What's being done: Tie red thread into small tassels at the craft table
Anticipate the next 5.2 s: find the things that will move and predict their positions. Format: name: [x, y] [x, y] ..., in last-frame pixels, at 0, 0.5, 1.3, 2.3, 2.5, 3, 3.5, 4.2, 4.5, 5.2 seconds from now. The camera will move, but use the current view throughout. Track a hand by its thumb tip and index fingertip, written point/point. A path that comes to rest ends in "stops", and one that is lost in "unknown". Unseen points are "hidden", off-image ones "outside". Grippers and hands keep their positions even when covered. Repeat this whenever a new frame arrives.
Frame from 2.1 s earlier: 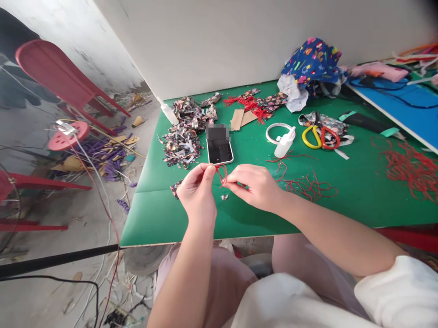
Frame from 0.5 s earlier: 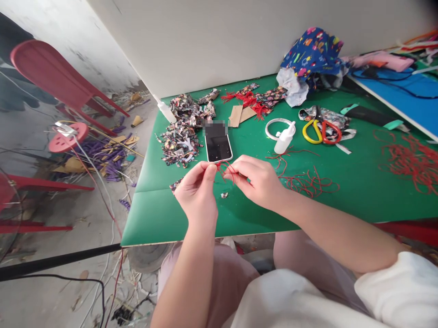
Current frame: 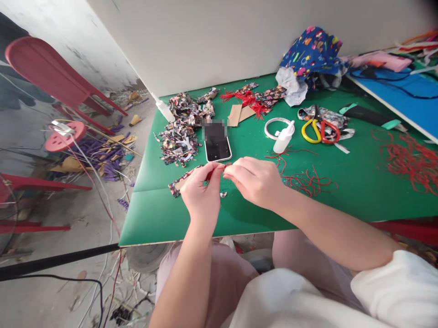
small red thread tassel: [221, 168] [231, 179] [237, 180] [219, 168] [217, 168] [219, 166] [229, 175] [231, 179] [229, 174] [219, 169]
left hand: [220, 168]/[223, 168] [227, 179]/[230, 182] [237, 182]/[237, 181] [215, 170]/[216, 163] [213, 166]/[205, 156] [217, 167]/[219, 162] [231, 176]/[222, 168] [232, 182]/[225, 175] [225, 181]/[230, 172] [212, 168]/[214, 166]
right hand: [228, 176]/[228, 175] [233, 167]/[231, 172] [236, 169]/[235, 175] [225, 177]/[221, 177] [225, 179]/[221, 179] [227, 178]/[226, 177] [232, 168]/[231, 171] [231, 168]/[231, 172] [230, 170]/[229, 173] [226, 175]/[223, 177]

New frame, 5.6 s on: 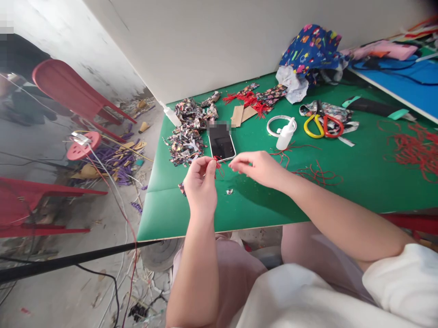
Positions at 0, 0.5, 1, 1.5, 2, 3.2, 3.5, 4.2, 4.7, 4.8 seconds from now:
small red thread tassel: [217, 165] [229, 167] [228, 172] [227, 167] [229, 169] [228, 166] [226, 163] [228, 169] [231, 168] [232, 169]
left hand: [215, 161]/[214, 161] [229, 164]/[228, 165] [228, 163]/[227, 164] [227, 162]/[227, 163] [221, 160]/[228, 170] [228, 163]/[228, 162] [226, 163]/[226, 161] [230, 165]/[229, 161] [233, 168]/[234, 164] [234, 169]/[237, 166]
right hand: [233, 167]/[229, 170] [235, 158]/[233, 160] [238, 152]/[238, 152] [230, 167]/[227, 165] [235, 160]/[234, 162] [230, 162]/[231, 165] [232, 164]/[228, 162] [231, 163]/[230, 164] [233, 159]/[233, 163] [233, 159]/[232, 164]

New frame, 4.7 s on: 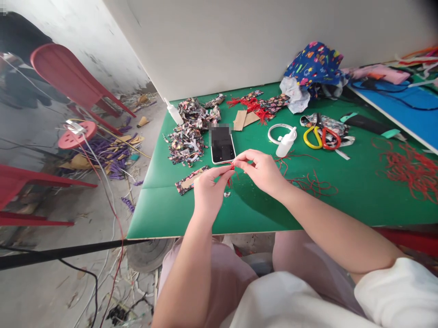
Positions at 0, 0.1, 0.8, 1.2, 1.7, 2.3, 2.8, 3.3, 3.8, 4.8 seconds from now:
small red thread tassel: [231, 171] [232, 172] [227, 176] [228, 172] [234, 185] [226, 176] stops
left hand: [232, 171]/[234, 167] [234, 173]/[237, 169] [225, 168]/[225, 164] [229, 169]/[230, 165] [234, 174]/[237, 174] [225, 170]/[226, 169] [224, 171]/[224, 170] [224, 170]/[220, 169] [222, 170]/[219, 168] [223, 170]/[219, 163]
right hand: [234, 162]/[233, 166] [234, 163]/[232, 167] [239, 162]/[234, 174] [231, 174]/[229, 170] [244, 148]/[245, 146] [232, 168]/[235, 171] [232, 170]/[234, 174] [231, 168]/[234, 173] [229, 172]/[232, 176] [229, 171]/[227, 174]

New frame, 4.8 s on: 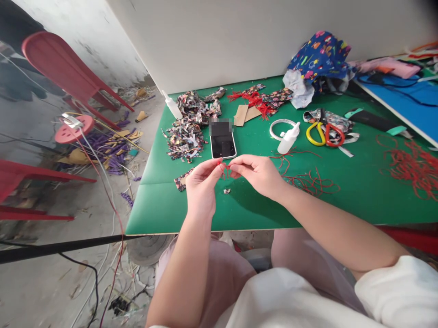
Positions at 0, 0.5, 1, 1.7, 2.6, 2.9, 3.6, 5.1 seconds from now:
left hand: [224, 166]/[219, 159] [226, 170]/[221, 167] [222, 169]/[219, 167] [222, 168]/[219, 167] [227, 167]/[222, 165] [227, 170]/[228, 168] [232, 169]/[224, 169] [227, 165]/[228, 164]
right hand: [230, 167]/[227, 170] [232, 166]/[232, 173] [235, 155]/[231, 167] [231, 164]/[233, 168] [234, 159]/[231, 156] [229, 169]/[232, 170] [231, 167]/[232, 172] [233, 167]/[234, 173]

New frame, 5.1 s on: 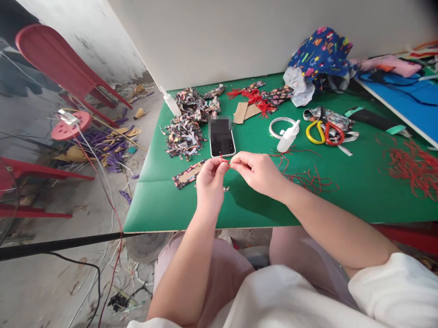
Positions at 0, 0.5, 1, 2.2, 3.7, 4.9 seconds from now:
small red thread tassel: [226, 164] [224, 164] [223, 164] [250, 143] [250, 141] [245, 156]
left hand: [226, 163]/[227, 162] [224, 163]/[225, 164] [227, 163]/[228, 162] [254, 136]/[250, 143] [250, 138]/[249, 140] [257, 142]/[251, 146]
right hand: [232, 165]/[233, 172] [228, 170]/[225, 172] [233, 165]/[228, 169] [253, 145]/[248, 148] [252, 145]/[246, 147] [262, 132]/[259, 132]

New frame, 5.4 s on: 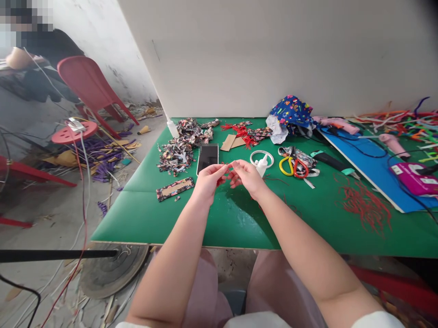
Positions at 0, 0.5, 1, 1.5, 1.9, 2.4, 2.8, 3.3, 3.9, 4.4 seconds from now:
small red thread tassel: [224, 177] [226, 173] [229, 173] [229, 169] [225, 180] [223, 179] [221, 180] [219, 182] [213, 180] [221, 181]
left hand: [230, 166]/[228, 168] [231, 167]/[228, 169] [219, 160]/[220, 165] [233, 169]/[237, 162] [231, 168]/[236, 170] [230, 170]/[233, 166] [229, 170]/[232, 168] [226, 172]/[230, 171] [220, 169]/[220, 169] [226, 170]/[227, 170]
right hand: [231, 161]/[228, 168] [230, 169]/[229, 172] [234, 168]/[235, 171] [229, 170]/[231, 171] [230, 172]/[227, 174] [229, 170]/[228, 172] [229, 170]/[228, 173] [230, 170]/[229, 172] [237, 163]/[235, 164] [225, 171]/[223, 168]

